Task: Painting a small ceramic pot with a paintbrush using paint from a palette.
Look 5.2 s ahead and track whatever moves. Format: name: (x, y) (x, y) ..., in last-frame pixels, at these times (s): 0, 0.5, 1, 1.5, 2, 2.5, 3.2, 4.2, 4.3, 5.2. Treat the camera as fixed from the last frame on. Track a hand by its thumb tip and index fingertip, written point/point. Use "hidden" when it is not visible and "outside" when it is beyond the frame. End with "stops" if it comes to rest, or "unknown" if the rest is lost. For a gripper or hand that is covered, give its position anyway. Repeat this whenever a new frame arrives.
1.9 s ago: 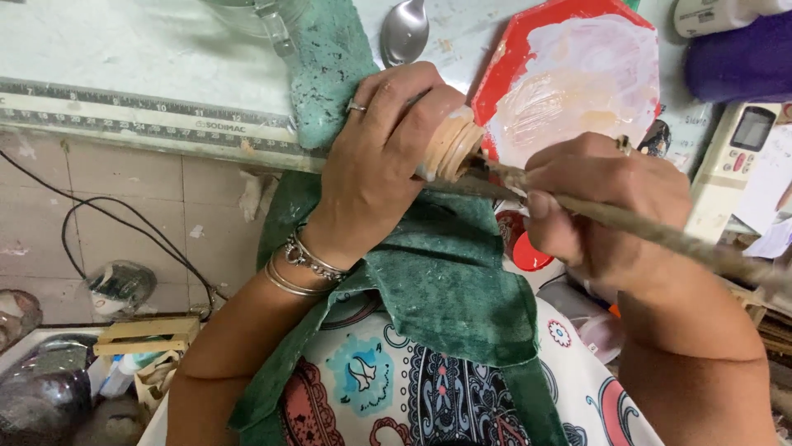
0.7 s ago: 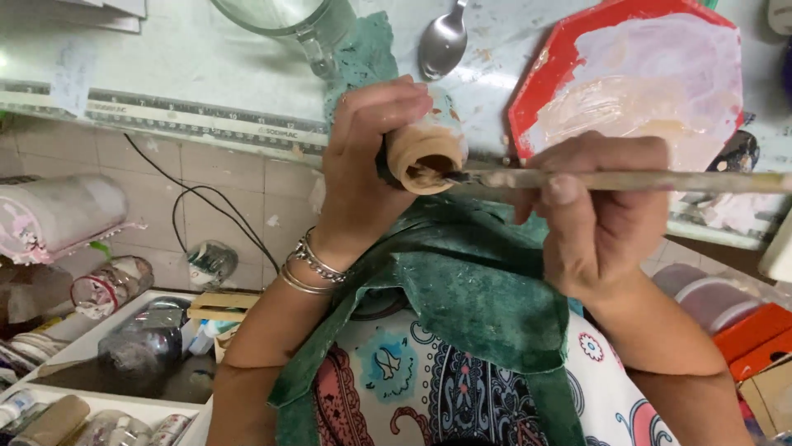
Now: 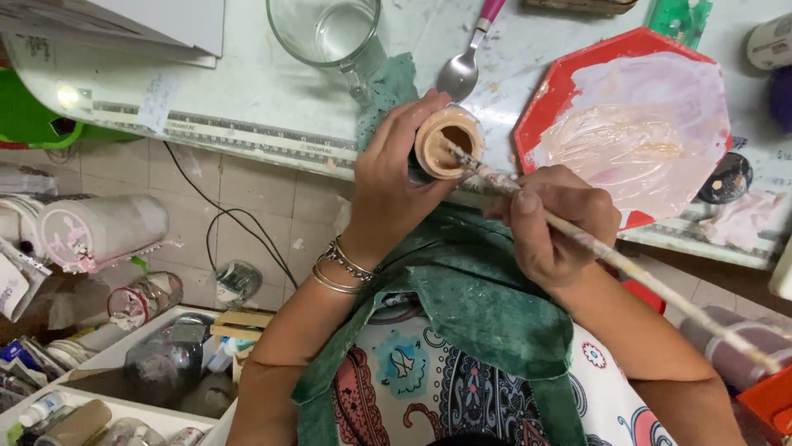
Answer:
small jar of peach paint: (443, 145) (450, 144) (451, 144) (448, 148) (452, 145) (451, 147) (456, 144) (459, 163) stops
long wooden paintbrush: (575, 233) (576, 240) (545, 266) (560, 271) (569, 270) (552, 271) (548, 255) (637, 200) (624, 203) (616, 201)
left hand: (479, 170)/(443, 100) (482, 164)/(449, 98) (470, 181)/(448, 101) (480, 165)/(443, 105) (491, 158)/(444, 100) (480, 142)/(444, 105) (472, 151)/(445, 102) (463, 133)/(468, 123) (462, 132)/(468, 124) (485, 148)/(471, 128)
right hand: (529, 193)/(546, 197) (544, 199)/(586, 210) (523, 220)/(577, 236) (541, 222)/(579, 247) (534, 234)/(544, 226) (512, 227)/(521, 217) (508, 207)/(517, 203) (641, 193)/(657, 184) (606, 189)/(626, 179) (567, 186)/(581, 183)

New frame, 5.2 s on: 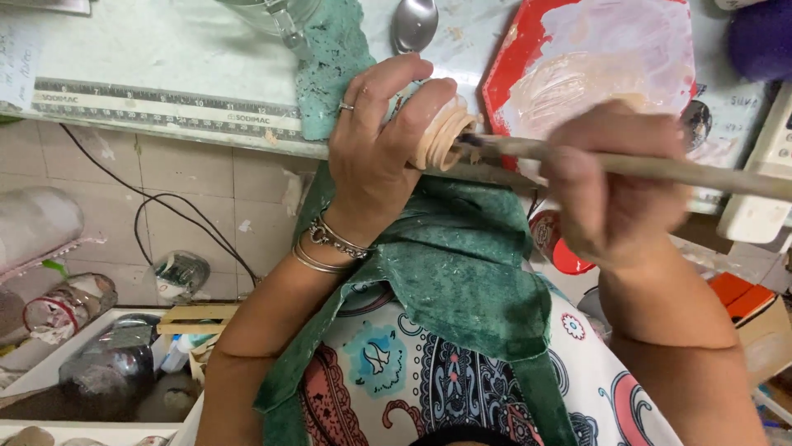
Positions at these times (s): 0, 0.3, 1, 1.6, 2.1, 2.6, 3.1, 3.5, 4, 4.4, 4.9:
long wooden paintbrush: (619, 164) (613, 182) (613, 199) (589, 264) (603, 248) (595, 263) (627, 151) (620, 120) (612, 143) (610, 146) (630, 138)
left hand: (457, 108)/(443, 84) (446, 107)/(447, 88) (439, 100)/(445, 87) (437, 99)/(441, 82) (434, 102)/(436, 79) (426, 99)/(438, 80) (460, 114)/(430, 73) (416, 90)/(424, 72) (434, 94)/(423, 70) (427, 106)/(427, 75) (437, 102)/(424, 71)
right hand: (561, 149)/(578, 145) (528, 157)/(535, 146) (572, 178)/(601, 174) (526, 213)/(526, 208) (557, 218)/(550, 209) (535, 212)/(526, 211) (589, 133)/(626, 113) (660, 105)/(645, 109) (591, 122)/(589, 122) (602, 129)/(601, 126) (653, 126)/(649, 126)

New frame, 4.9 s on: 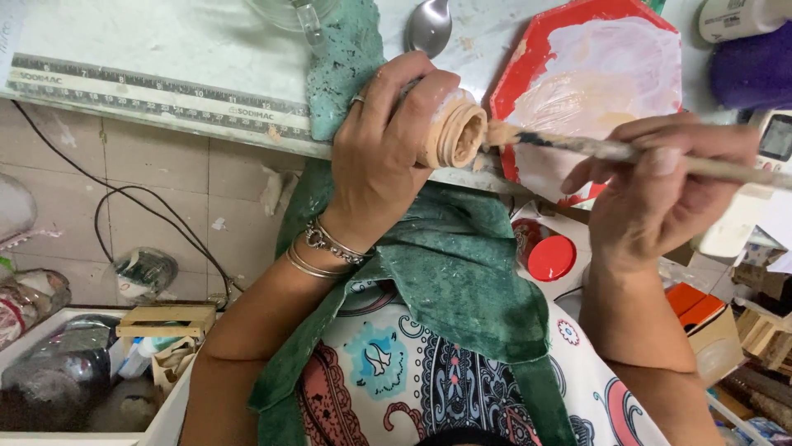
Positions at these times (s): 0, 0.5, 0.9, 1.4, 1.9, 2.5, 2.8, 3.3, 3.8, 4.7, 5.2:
small jar of peach paint: (448, 128) (450, 129) (445, 128) (450, 130) (453, 133) (451, 130) (451, 131) (452, 132) (452, 130) (444, 128) (415, 131)
long wooden paintbrush: (643, 155) (626, 136) (636, 152) (638, 159) (623, 222) (608, 253) (607, 251) (611, 260) (604, 263) (610, 256) (580, 230)
left hand: (450, 109)/(447, 77) (445, 111)/(447, 80) (449, 112)/(445, 78) (451, 111)/(445, 80) (432, 99)/(451, 87) (425, 90)/(452, 85) (424, 91)/(451, 83) (425, 91)/(452, 81) (425, 92)/(452, 82) (494, 141)/(441, 84) (461, 161)/(400, 92)
right hand: (668, 145)/(661, 145) (649, 110)/(642, 132) (658, 137)/(651, 147) (663, 180)/(667, 154) (578, 204)/(610, 195) (558, 216)/(569, 212) (547, 203)/(556, 203) (550, 207)/(559, 200) (541, 210)/(546, 205) (538, 197)/(543, 205) (554, 212)/(592, 207)

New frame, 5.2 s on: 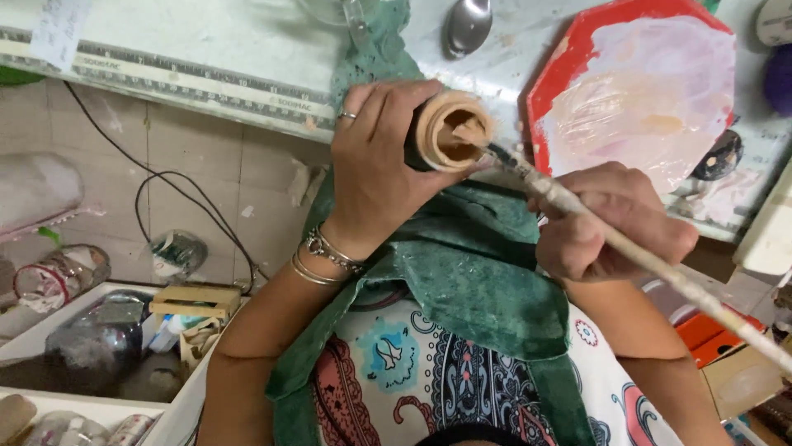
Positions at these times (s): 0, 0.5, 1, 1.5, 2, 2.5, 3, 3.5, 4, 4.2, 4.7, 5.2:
small jar of peach paint: (447, 131) (446, 138) (469, 105) (470, 122) (470, 122) (475, 122) (474, 129) (474, 129) (496, 131) (496, 131) (485, 128) (465, 123)
long wooden paintbrush: (613, 238) (622, 233) (683, 178) (684, 119) (672, 138) (654, 210) (649, 265) (716, 295) (632, 259) (627, 238) (613, 261) (611, 246)
left hand: (491, 163)/(435, 93) (492, 166)/(448, 95) (507, 153)/(446, 68) (500, 151)/(466, 80) (500, 149)/(464, 80) (508, 156)/(466, 80) (515, 165)/(468, 82) (510, 158)/(470, 90) (505, 134)/(500, 96) (499, 142)/(501, 102) (517, 158)/(486, 89) (501, 160)/(458, 81)
right hand: (586, 219)/(627, 215) (583, 200)/(584, 201) (675, 170)/(664, 165) (654, 104)/(632, 114) (621, 124)/(607, 134) (627, 183)/(614, 206) (582, 181)/(590, 188) (586, 182)/(684, 208) (622, 197)/(626, 195) (618, 190)/(652, 187) (548, 183)/(542, 192) (564, 182)/(572, 195)

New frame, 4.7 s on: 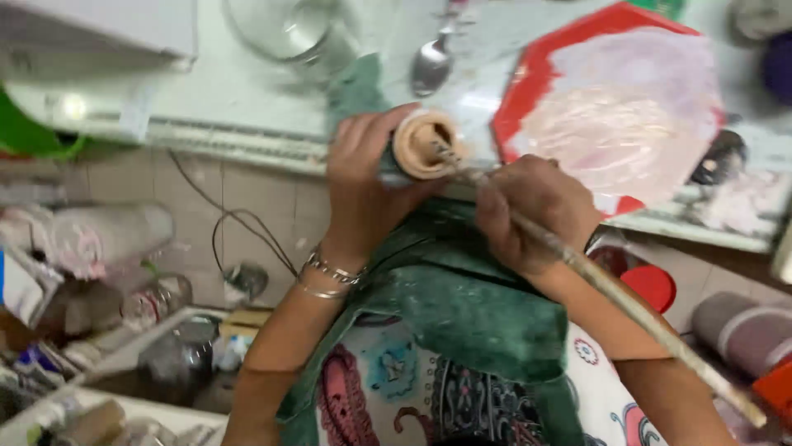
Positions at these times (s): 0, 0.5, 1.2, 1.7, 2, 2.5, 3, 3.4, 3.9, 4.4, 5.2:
small jar of peach paint: (421, 146) (395, 146) (393, 145) (390, 147) (392, 146) (389, 150) (391, 147) (397, 152) stops
long wooden paintbrush: (569, 255) (533, 242) (534, 233) (532, 246) (527, 241) (522, 231) (521, 253) (527, 244) (523, 215) (536, 132) (512, 178)
left hand: (456, 168)/(414, 112) (434, 173)/(381, 112) (429, 172)/(380, 114) (420, 176)/(377, 114) (426, 172)/(376, 113) (425, 168)/(369, 119) (427, 177)/(362, 133) (433, 172)/(370, 123) (436, 164)/(356, 140) (436, 170)/(358, 134) (424, 180)/(363, 131)
right hand: (492, 186)/(493, 195) (482, 186)/(492, 197) (483, 183)/(498, 189) (482, 191)/(499, 213) (477, 185)/(493, 202) (468, 175)/(477, 190) (462, 187)/(481, 202) (470, 180)/(486, 192) (503, 175)/(504, 199) (550, 135)/(557, 113) (469, 166)/(483, 163)

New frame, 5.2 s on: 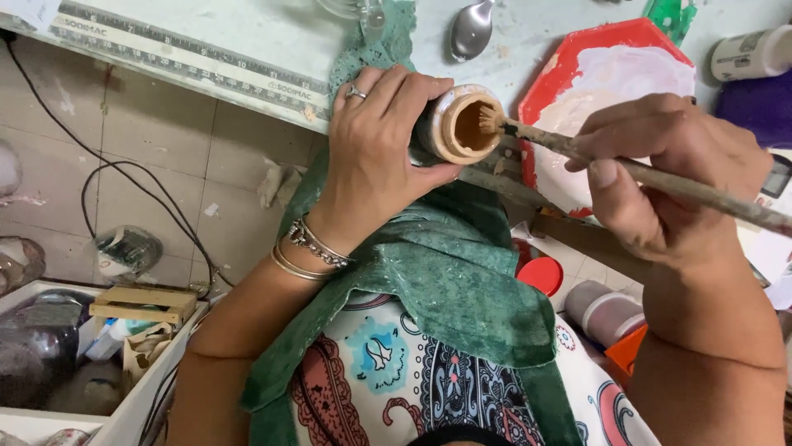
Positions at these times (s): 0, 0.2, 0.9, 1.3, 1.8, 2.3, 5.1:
long wooden paintbrush: (637, 171) (639, 173) (627, 109) (630, 106) (704, 137) (694, 149) hidden
left hand: (468, 161)/(440, 90) (470, 160)/(440, 88) (472, 160)/(439, 89) (474, 157)/(440, 88) (471, 176)/(435, 72) (443, 164)/(433, 66) (501, 156)/(477, 84)
right hand: (601, 150)/(592, 152) (606, 152)/(598, 158) (662, 74)/(659, 92) (662, 73)/(654, 102) (782, 139)/(733, 151) (765, 150)/(720, 157) unknown

